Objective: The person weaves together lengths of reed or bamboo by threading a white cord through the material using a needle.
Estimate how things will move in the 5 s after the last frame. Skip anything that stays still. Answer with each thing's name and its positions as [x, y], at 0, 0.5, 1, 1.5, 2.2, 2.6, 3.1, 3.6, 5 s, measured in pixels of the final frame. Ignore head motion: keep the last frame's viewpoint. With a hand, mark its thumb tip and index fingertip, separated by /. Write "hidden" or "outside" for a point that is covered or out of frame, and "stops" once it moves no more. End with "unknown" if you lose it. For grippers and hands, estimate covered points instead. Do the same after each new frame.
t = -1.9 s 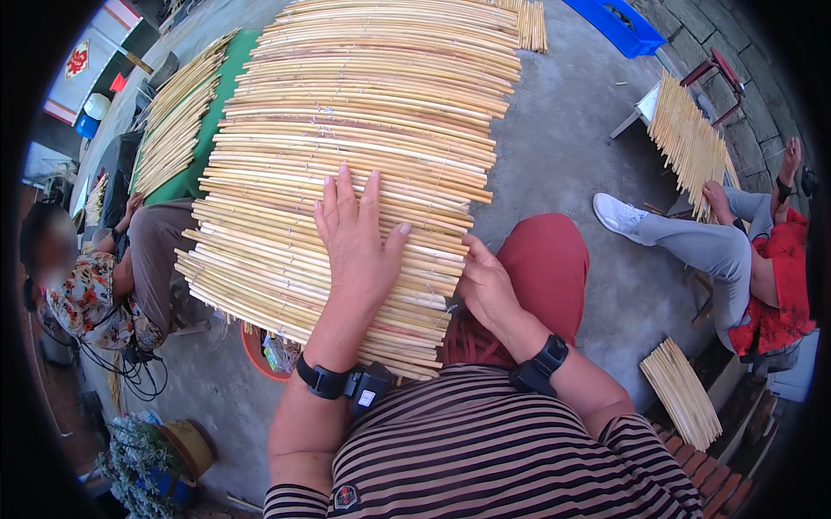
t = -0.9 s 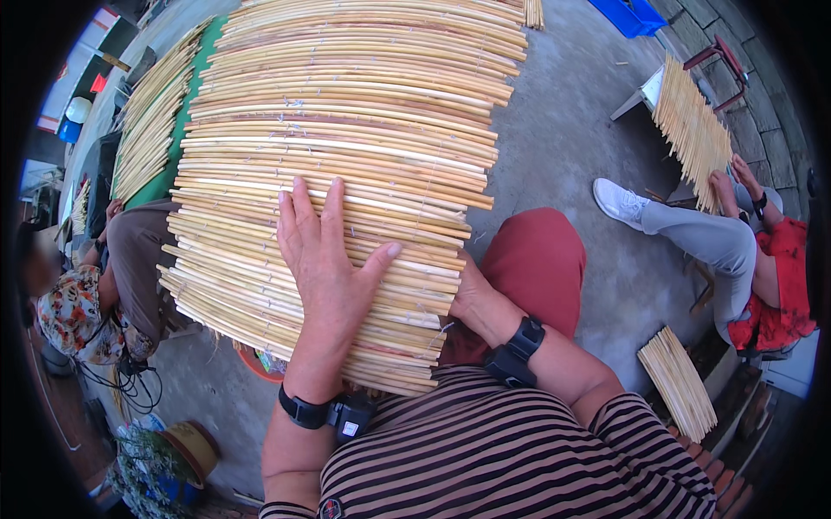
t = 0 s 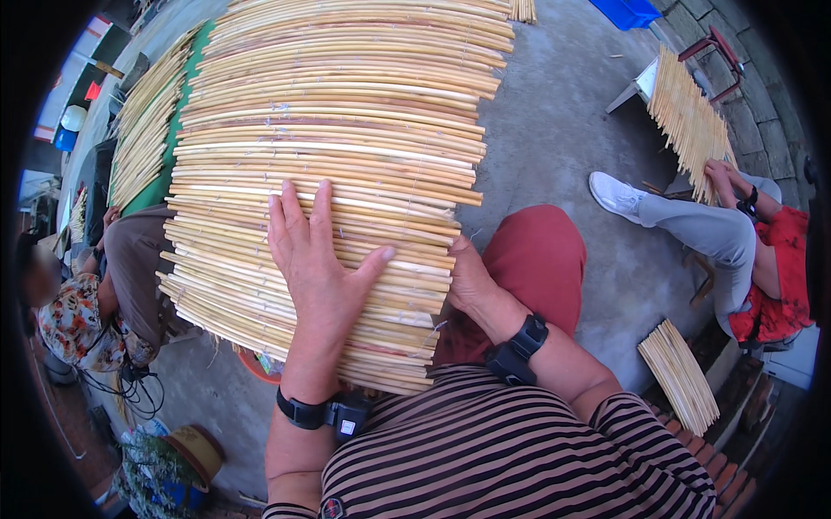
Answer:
woven reed mat: [327, 158] [328, 203] [318, 202] [322, 179] [334, 190] [332, 193] [342, 177] [324, 178] [114, 274]
left hand: [382, 251]/[323, 185] [333, 274]/[307, 228] [408, 402]/[402, 395] [314, 241]/[256, 210] [329, 233]/[264, 200] [326, 236]/[261, 200] [322, 233]/[259, 200] [387, 334]/[323, 261] [211, 458]/[156, 414]
right hand: [422, 246]/[410, 226] [401, 265]/[380, 249] [395, 274]/[373, 255] [374, 273]/[359, 250] [395, 270]/[369, 266] [392, 262]/[367, 264] [389, 263]/[366, 265] [406, 262]/[385, 258] [252, 445]/[203, 437]

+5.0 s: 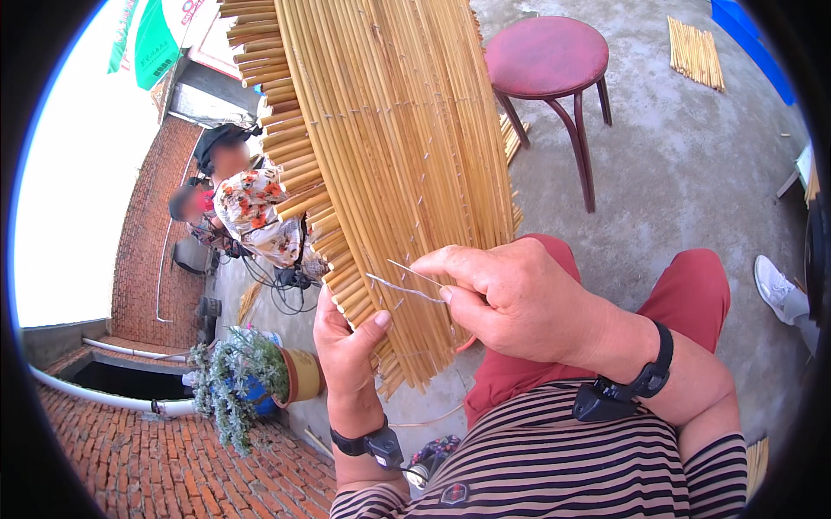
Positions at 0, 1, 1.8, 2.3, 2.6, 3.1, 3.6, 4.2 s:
woven reed mat: [396, 156] [397, 162] [412, 147] [415, 148] [401, 149] stops
metal needle: [413, 271] [386, 271] [407, 248] [409, 244] [400, 246] [392, 239] stops
white cord: [405, 291] [393, 285] [421, 270] [425, 265] [404, 263] [399, 258] [397, 255] [403, 258]
left hand: [385, 314]/[355, 267] [401, 308]/[364, 264] [417, 298]/[365, 246] [417, 299]/[371, 246] [396, 293]/[361, 246] [391, 291]/[358, 249] [393, 289]/[356, 245] [399, 291]/[357, 246]
right hand: [458, 292]/[425, 267] [429, 298]/[394, 274] [453, 272]/[422, 248] [447, 255]/[425, 242] [431, 259]/[417, 248] [427, 256]/[411, 243] [421, 256]/[410, 240] [425, 252]/[408, 237]

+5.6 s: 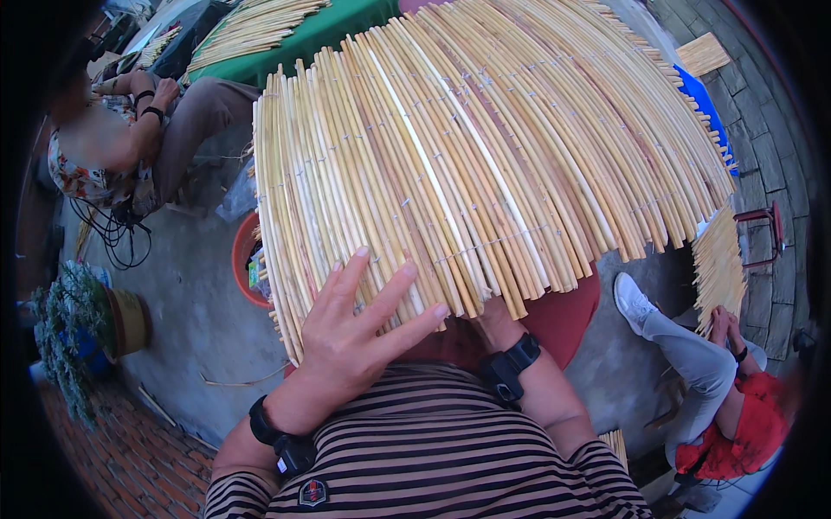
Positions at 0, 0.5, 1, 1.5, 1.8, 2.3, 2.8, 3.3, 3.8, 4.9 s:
woven reed mat: [474, 156] [475, 146] [468, 144] stops

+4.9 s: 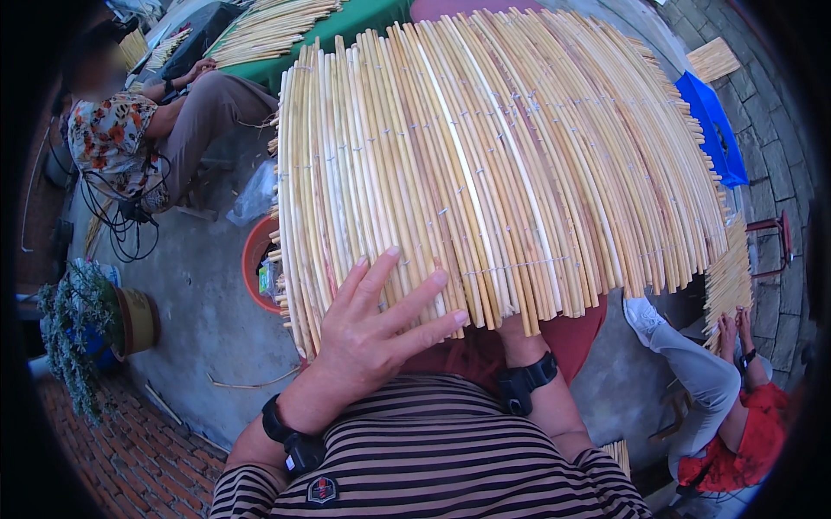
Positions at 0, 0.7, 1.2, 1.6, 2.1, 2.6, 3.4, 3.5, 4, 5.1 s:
woven reed mat: [491, 166] [488, 161] [486, 172] [489, 180] [485, 173] [476, 173] [480, 181] [488, 176] [481, 188] [487, 185]
white cord: hidden hidden hidden [563, 324] [577, 324] [520, 335] [536, 339] [521, 324] [563, 372] [538, 345]
left hand: [424, 332]/[460, 314] [432, 329]/[466, 306] [426, 346]/[471, 300] [429, 297]/[460, 272] [483, 277]/[491, 194] [489, 271]/[494, 190] [470, 269]/[480, 199] [482, 273]/[479, 194] [482, 281]/[482, 205] [463, 271]/[490, 269]
right hand: [466, 279]/[484, 239] [456, 288]/[464, 247] [552, 305]/[561, 259] [594, 311]/[603, 299] [495, 303]/[503, 303] [565, 305]/[558, 303] [569, 352]/[570, 338] [518, 338]/[516, 326] [495, 327]/[483, 339] [592, 400]/[589, 407]

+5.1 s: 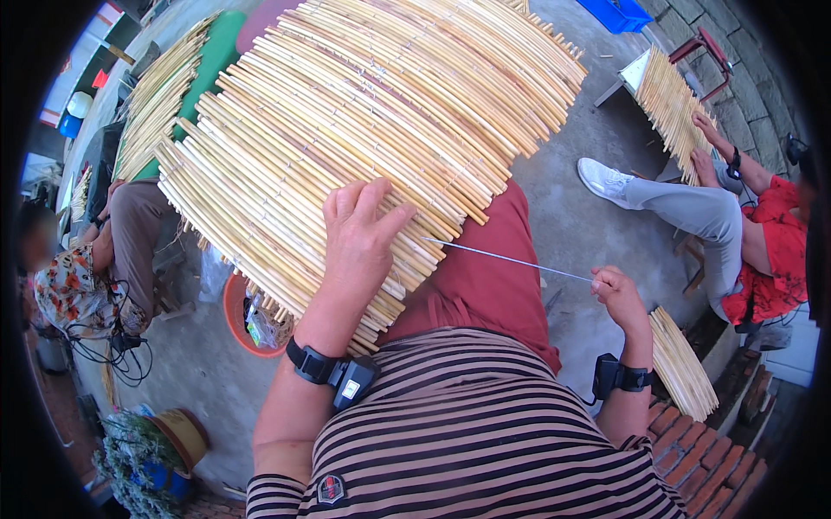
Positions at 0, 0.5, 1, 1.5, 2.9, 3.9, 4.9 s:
white cord: [513, 259] [545, 241] [538, 257] [463, 292] [460, 289] [458, 285] [454, 282]
right hand: [594, 284]/[595, 292] [663, 256]/[665, 259] [665, 248]/[668, 235] [454, 244]/[458, 247] [456, 246]/[454, 246] [454, 237]/[452, 240] [448, 232]/[454, 237]

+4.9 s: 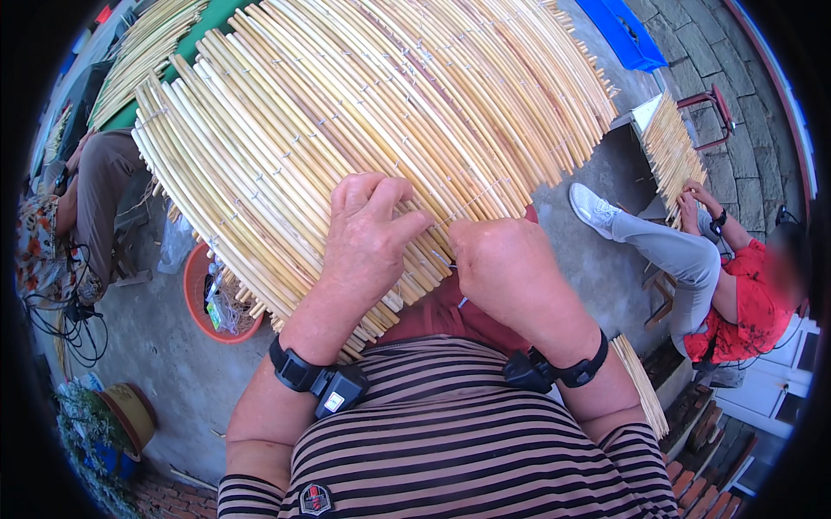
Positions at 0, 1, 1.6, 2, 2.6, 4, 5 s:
woven reed mat: [370, 136] [364, 138] [360, 142] [353, 147] [366, 115] [388, 106] [398, 111]
white cord: [462, 302] [461, 301] hidden hidden [472, 267] hidden hidden
left hand: [404, 232]/[422, 220] [277, 268]/[221, 228] [260, 279]/[261, 247] [264, 277]/[262, 248] [263, 281]/[256, 243] [267, 214]/[236, 191] [364, 211]/[374, 202]
right hand: [464, 249]/[469, 254] [463, 250]/[467, 252] [468, 259]/[469, 255] [459, 256]/[464, 255] [474, 263]/[484, 214] [567, 187]/[557, 160] [616, 225]/[602, 206]

